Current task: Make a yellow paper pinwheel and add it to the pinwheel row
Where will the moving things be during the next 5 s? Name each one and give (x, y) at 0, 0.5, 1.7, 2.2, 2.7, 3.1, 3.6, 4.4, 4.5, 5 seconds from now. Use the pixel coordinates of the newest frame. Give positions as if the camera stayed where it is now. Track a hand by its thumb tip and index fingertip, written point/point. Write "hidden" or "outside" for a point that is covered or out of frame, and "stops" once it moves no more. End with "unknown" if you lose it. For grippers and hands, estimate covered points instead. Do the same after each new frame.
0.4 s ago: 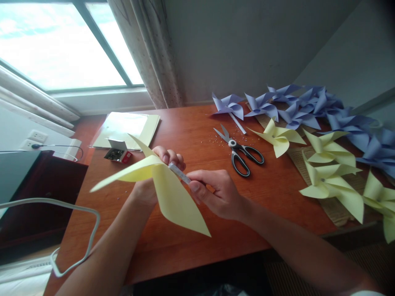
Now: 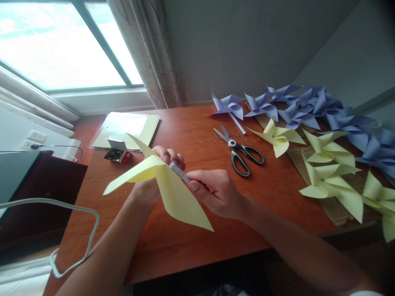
yellow paper pinwheel: (162, 174) (166, 172) (169, 171) (183, 151) (184, 149) (183, 148) (184, 147) (179, 151) (182, 152) (192, 149)
light blue paper stick: (181, 174) (183, 173) (183, 174) (206, 190) (203, 188) (204, 189) (207, 189) (209, 163) (207, 167) (213, 187)
left hand: (164, 170)/(165, 165) (163, 161)/(172, 157) (166, 166)/(173, 156) (165, 152)/(166, 140) (169, 152)/(168, 134) (161, 146)/(162, 137) (170, 149)/(170, 142) (179, 153)/(180, 149) (180, 153)/(182, 148) (179, 154)/(180, 144)
right hand: (189, 188)/(183, 190) (190, 184)/(185, 189) (189, 184)/(184, 188) (196, 169)/(197, 185) (195, 162)/(201, 185) (195, 161)/(200, 181) (195, 160)/(197, 163) (206, 147)/(206, 154) (204, 149)/(205, 155) (202, 155)/(203, 153)

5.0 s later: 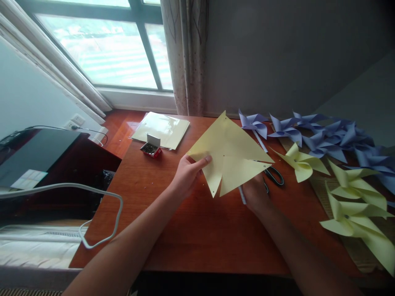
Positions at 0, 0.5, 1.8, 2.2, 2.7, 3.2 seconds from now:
left hand: (213, 158)/(212, 149) (208, 155)/(204, 149) (167, 132)/(171, 134) (159, 149)/(152, 147) (161, 149)/(155, 147) (162, 148)/(155, 148)
right hand: (233, 163)/(232, 161) (227, 172)/(232, 176) (243, 154)/(245, 153) (241, 156)/(241, 155) (239, 158)/(239, 156) (237, 159)/(236, 157)

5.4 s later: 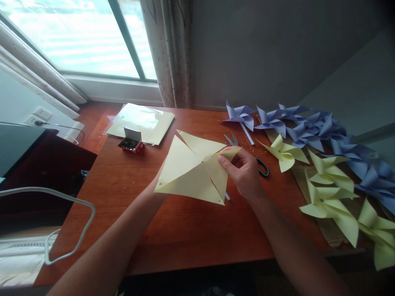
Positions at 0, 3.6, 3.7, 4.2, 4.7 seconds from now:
yellow paper pinwheel: (196, 167) (196, 165) (196, 166) (199, 166) (203, 160)
right hand: (218, 158)/(222, 155) (227, 155)/(236, 136) (218, 163)/(215, 161) (213, 166)/(208, 164) (216, 161)/(213, 161)

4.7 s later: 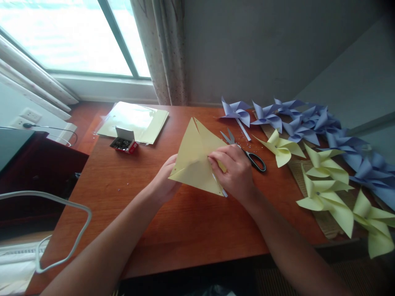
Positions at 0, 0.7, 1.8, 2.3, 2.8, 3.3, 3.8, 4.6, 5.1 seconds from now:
yellow paper pinwheel: (197, 158) (203, 158) (203, 163) (202, 161) (200, 161) (200, 160) (193, 152) stops
left hand: (194, 160)/(200, 162) (197, 158)/(208, 158) (206, 171)/(209, 159) (207, 170)/(209, 161) (205, 166)/(208, 160) (205, 167)/(208, 160) (195, 157)/(196, 150) (205, 164)/(201, 159) (206, 165)/(202, 159)
right hand: (212, 159)/(209, 159) (213, 157)/(209, 160) (211, 164)/(204, 163) (210, 164)/(204, 164) (213, 163)/(207, 163) (210, 162)/(207, 164) (210, 170)/(196, 170) (205, 165)/(213, 176) (206, 165)/(215, 177)

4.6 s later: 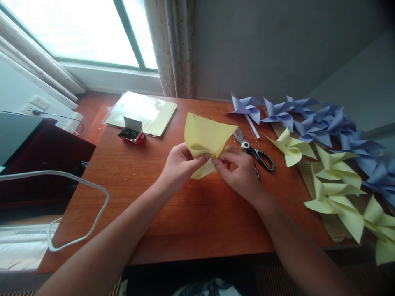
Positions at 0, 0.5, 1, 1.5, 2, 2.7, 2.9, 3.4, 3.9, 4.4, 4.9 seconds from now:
yellow paper pinwheel: (206, 143) (205, 144) (207, 144) (208, 144) (203, 144) (202, 144) (202, 144) (201, 145) (215, 162) (211, 155) (210, 155)
left hand: (216, 157)/(210, 153) (216, 158)/(211, 153) (219, 162)/(213, 155) (212, 154)/(207, 145) (212, 154)/(208, 147) (213, 156)/(211, 147) (214, 156)/(211, 147) (211, 156)/(207, 149) (208, 164)/(208, 167) (212, 163)/(209, 162) (220, 164)/(214, 157)
right hand: (214, 159)/(222, 170) (215, 159)/(224, 172) (216, 159)/(225, 172) (236, 140)/(238, 137) (225, 157)/(218, 155) (221, 159)/(209, 156) (221, 158)/(210, 156) (219, 159)/(210, 156) (227, 151)/(220, 144) (218, 156)/(218, 156) (222, 155)/(220, 157)

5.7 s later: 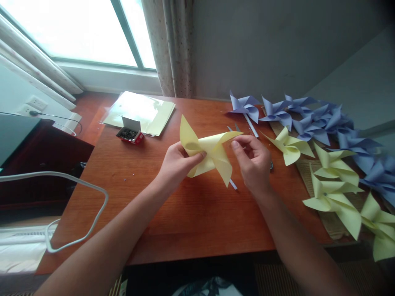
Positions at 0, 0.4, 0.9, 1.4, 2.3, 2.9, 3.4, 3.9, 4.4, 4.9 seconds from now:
yellow paper pinwheel: (208, 150) (209, 150) (210, 151) (213, 156) (205, 146) (206, 148) (208, 148) (207, 148) (216, 153) (217, 155)
metal thumbtack: hidden hidden hidden hidden (232, 141) hidden hidden (210, 151) (213, 153) (215, 156)
left hand: (211, 156)/(205, 150) (213, 161)/(206, 157) (210, 157)/(210, 150) (216, 160)/(218, 156) (206, 149)/(204, 143) (213, 154)/(207, 151) (216, 158)/(208, 151) (212, 154)/(205, 147) (214, 155)/(214, 147) (216, 157)/(216, 151)
right hand: (233, 143)/(229, 144) (211, 157)/(217, 158) (231, 145)/(217, 152) (217, 163)/(216, 159) (232, 144)/(232, 143) (218, 157)/(217, 158) (218, 156)/(215, 157) (228, 150)/(224, 149) (216, 160)/(217, 156) (217, 162)/(217, 159)

